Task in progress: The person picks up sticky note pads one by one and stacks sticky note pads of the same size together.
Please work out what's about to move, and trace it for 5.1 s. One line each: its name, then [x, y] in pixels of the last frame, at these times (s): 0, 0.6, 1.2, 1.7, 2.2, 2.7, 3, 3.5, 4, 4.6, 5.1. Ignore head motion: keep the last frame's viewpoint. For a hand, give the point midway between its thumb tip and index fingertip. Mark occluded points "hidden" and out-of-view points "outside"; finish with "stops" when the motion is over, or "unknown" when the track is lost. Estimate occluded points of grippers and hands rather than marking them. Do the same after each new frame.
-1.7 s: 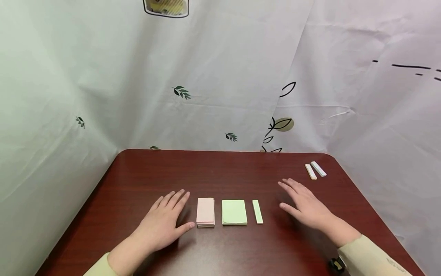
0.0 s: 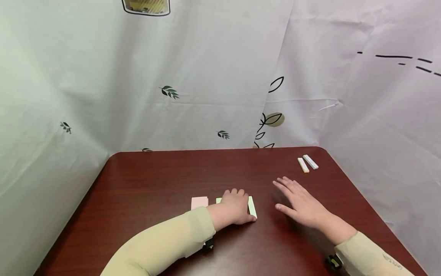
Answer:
narrow yellow sticky note pad: [303, 165] [303, 165] [303, 165] [303, 165] [299, 161] [297, 161] [297, 162] [297, 166] [290, 182] [264, 203] [260, 206]
right hand: [274, 196] [273, 196] [278, 180] [300, 163] [302, 163] [301, 162] [301, 164] [299, 166] [287, 178] [261, 200] [255, 205]

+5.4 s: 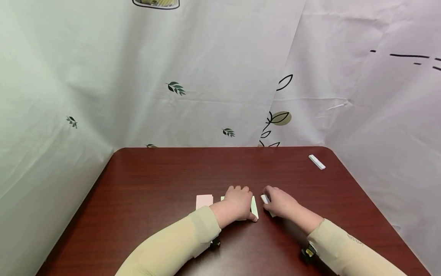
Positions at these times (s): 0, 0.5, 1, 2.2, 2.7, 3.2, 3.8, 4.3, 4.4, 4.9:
narrow yellow sticky note pad: [267, 205] [266, 200] [267, 198] [267, 205] [263, 203] [258, 206] [258, 207] [256, 206] stops
right hand: [263, 203] [269, 204] [271, 203] [265, 204] [261, 201] [256, 204] [256, 205] stops

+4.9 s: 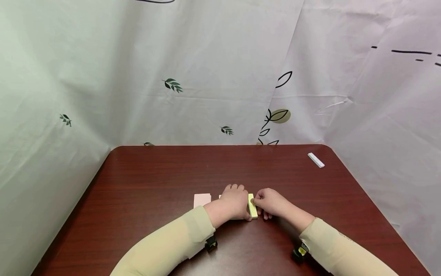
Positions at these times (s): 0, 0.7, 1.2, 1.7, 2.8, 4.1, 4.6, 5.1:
narrow light blue sticky note pad: [316, 160] [316, 160] [316, 160] [316, 160] [312, 156] [309, 162] [294, 172] [278, 190]
right hand: [253, 207] [251, 205] [250, 205] [261, 194] [309, 160] [311, 163] [293, 171] [274, 186]

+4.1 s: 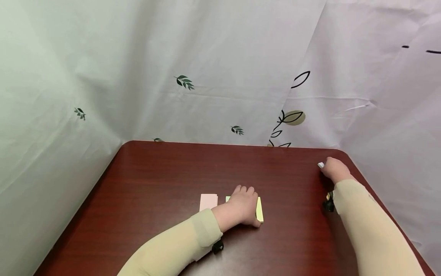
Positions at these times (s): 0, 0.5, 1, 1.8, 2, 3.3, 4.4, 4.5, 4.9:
narrow light blue sticky note pad: [322, 167] [306, 177] [288, 195] [273, 213] [273, 213] [271, 203] [272, 210] stops
right hand: [325, 169] [304, 176] [283, 190] [267, 209] [267, 209] [276, 206] [269, 204] stops

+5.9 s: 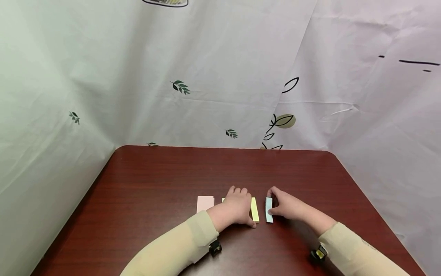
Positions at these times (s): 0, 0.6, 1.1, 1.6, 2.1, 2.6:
narrow light blue sticky note pad: [269, 210] [265, 202] [258, 209] [256, 209] [256, 209] hidden
right hand: [267, 208] [261, 195] [254, 203] stops

